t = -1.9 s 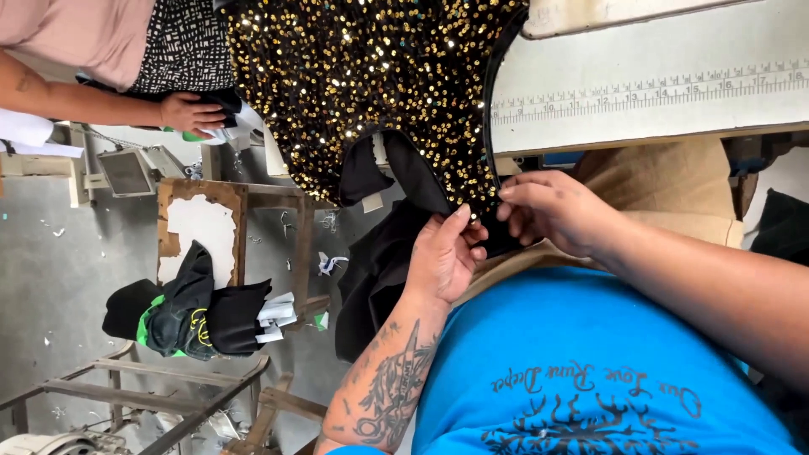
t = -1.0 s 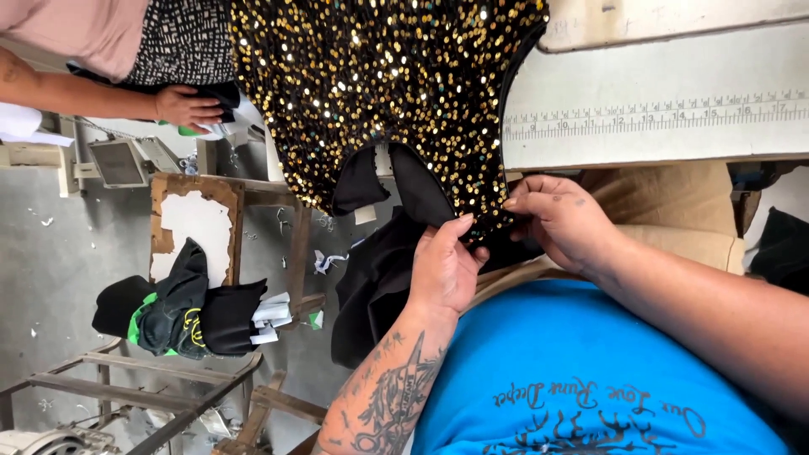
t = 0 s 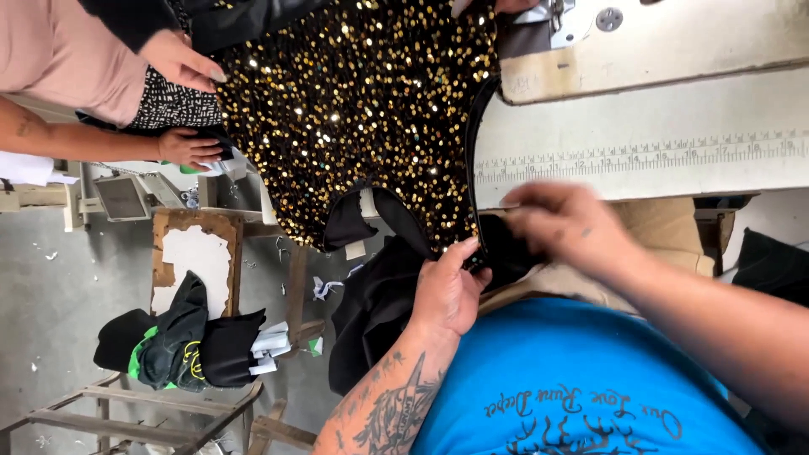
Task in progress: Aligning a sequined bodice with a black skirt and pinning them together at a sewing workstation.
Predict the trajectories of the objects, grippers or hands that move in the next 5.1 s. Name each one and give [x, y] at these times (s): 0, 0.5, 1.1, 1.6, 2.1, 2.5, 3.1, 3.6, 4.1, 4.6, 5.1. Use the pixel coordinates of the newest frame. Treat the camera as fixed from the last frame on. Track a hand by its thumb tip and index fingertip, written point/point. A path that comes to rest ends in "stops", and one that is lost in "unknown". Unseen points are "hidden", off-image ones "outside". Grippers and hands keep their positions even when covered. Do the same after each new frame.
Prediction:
black dress with gold sequined bodice: [360, 107] [360, 113] [366, 112] [371, 116] [369, 110] [368, 111] [355, 125] [373, 138] [358, 128] [366, 128] [351, 115]
left hand: [484, 234]/[465, 240] [483, 247]/[478, 249] [488, 252]/[483, 241] [487, 249]/[482, 236] [474, 248]/[473, 247] [479, 250]/[473, 248] [320, 217]/[325, 180] [299, 181]/[292, 165] [310, 174]/[291, 170] [315, 177]/[315, 166] [309, 177]/[317, 158]
right hand: [510, 217]/[502, 209] [485, 77]/[493, 88] [518, 101]/[521, 107] [526, 92]/[530, 95] [519, 93]/[529, 101] [516, 99]/[522, 101] [447, 112]/[455, 119] [461, 161]/[469, 174] [452, 168]/[468, 185] [466, 170]/[487, 189] [453, 166]/[470, 180]

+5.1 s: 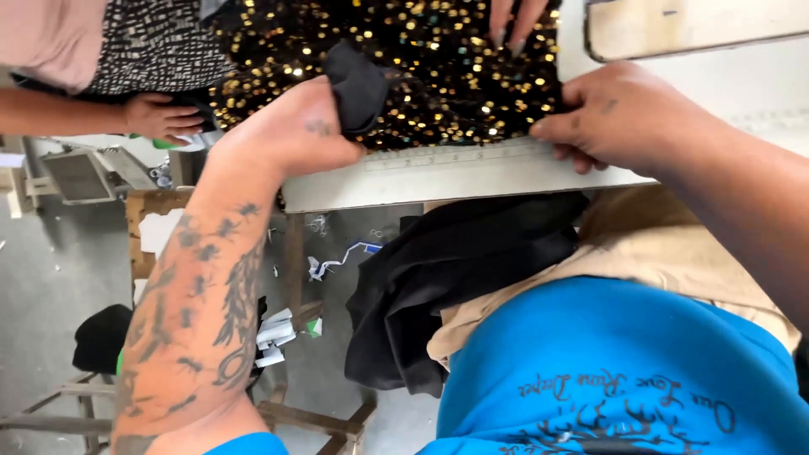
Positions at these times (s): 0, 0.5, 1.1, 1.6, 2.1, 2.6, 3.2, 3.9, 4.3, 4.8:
black dress with gold sequined bodice: [404, 66] [404, 76] [399, 78] [400, 69] [398, 65] [403, 94] [425, 94] [430, 94] [412, 94] [426, 85]
left hand: [350, 149]/[355, 123] [347, 150]/[330, 134] [348, 149]/[338, 133] [353, 151]/[349, 142] [353, 152]/[344, 139] [501, 270]/[490, 253] [560, 269]/[544, 257] [551, 271]/[545, 267] [535, 270]/[529, 258] [543, 261]/[536, 261]
right hand: [530, 130]/[554, 147] [550, 127]/[555, 137] [546, 128]/[563, 138] [542, 125]/[564, 134] [555, 124]/[572, 133] [563, 103]/[583, 110] [606, 74]/[592, 84] [610, 80]/[593, 40] [694, 39]/outside [698, 79]/[698, 46]

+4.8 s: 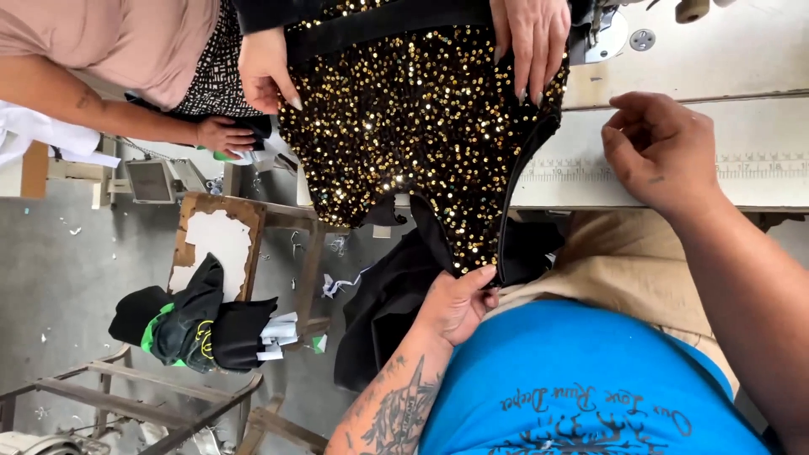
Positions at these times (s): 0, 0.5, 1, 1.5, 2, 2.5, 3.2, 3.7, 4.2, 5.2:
black dress with gold sequined bodice: [411, 120] [408, 118] [418, 111] [412, 118] [413, 111] [412, 113] [411, 112] [402, 116] [400, 140] [396, 143]
left hand: [495, 270]/[490, 270] [499, 269]/[499, 264] [509, 265]/[505, 270] [503, 264]/[502, 262] [507, 263]/[503, 263] [507, 264]/[504, 263] [509, 265]/[504, 262] [505, 267]/[502, 261] [478, 265]/[486, 272] [480, 267]/[487, 300]
right hand: [611, 131]/[612, 108] [569, 142]/[577, 117] [568, 129]/[579, 107] [617, 119]/[604, 95] [616, 120]/[607, 103] [557, 176]/[545, 133] [559, 138]/[551, 90] [598, 151]/[555, 106] [660, 154]/[664, 132] [507, 267]/[504, 278]

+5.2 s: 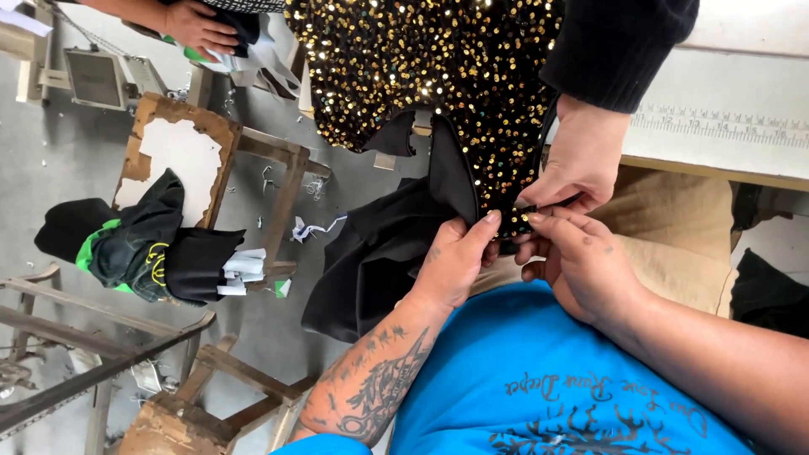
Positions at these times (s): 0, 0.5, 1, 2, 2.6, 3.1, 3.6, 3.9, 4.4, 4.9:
black dress with gold sequined bodice: [430, 51] [424, 53] [444, 58] [454, 23] [452, 34] [453, 36] [452, 46] stops
left hand: [497, 212]/[497, 249] [506, 218]/[502, 252] [496, 218]/[490, 220] [536, 208]/[514, 205] [494, 202]/[486, 193] [494, 203]/[482, 200] [443, 210]/[441, 212] stops
right hand: [529, 214]/[523, 226] [530, 208]/[530, 221] [536, 212]/[534, 216] [524, 211]/[522, 216] [529, 207]/[528, 209] [527, 204]/[526, 206] [531, 198]/[533, 199] stops

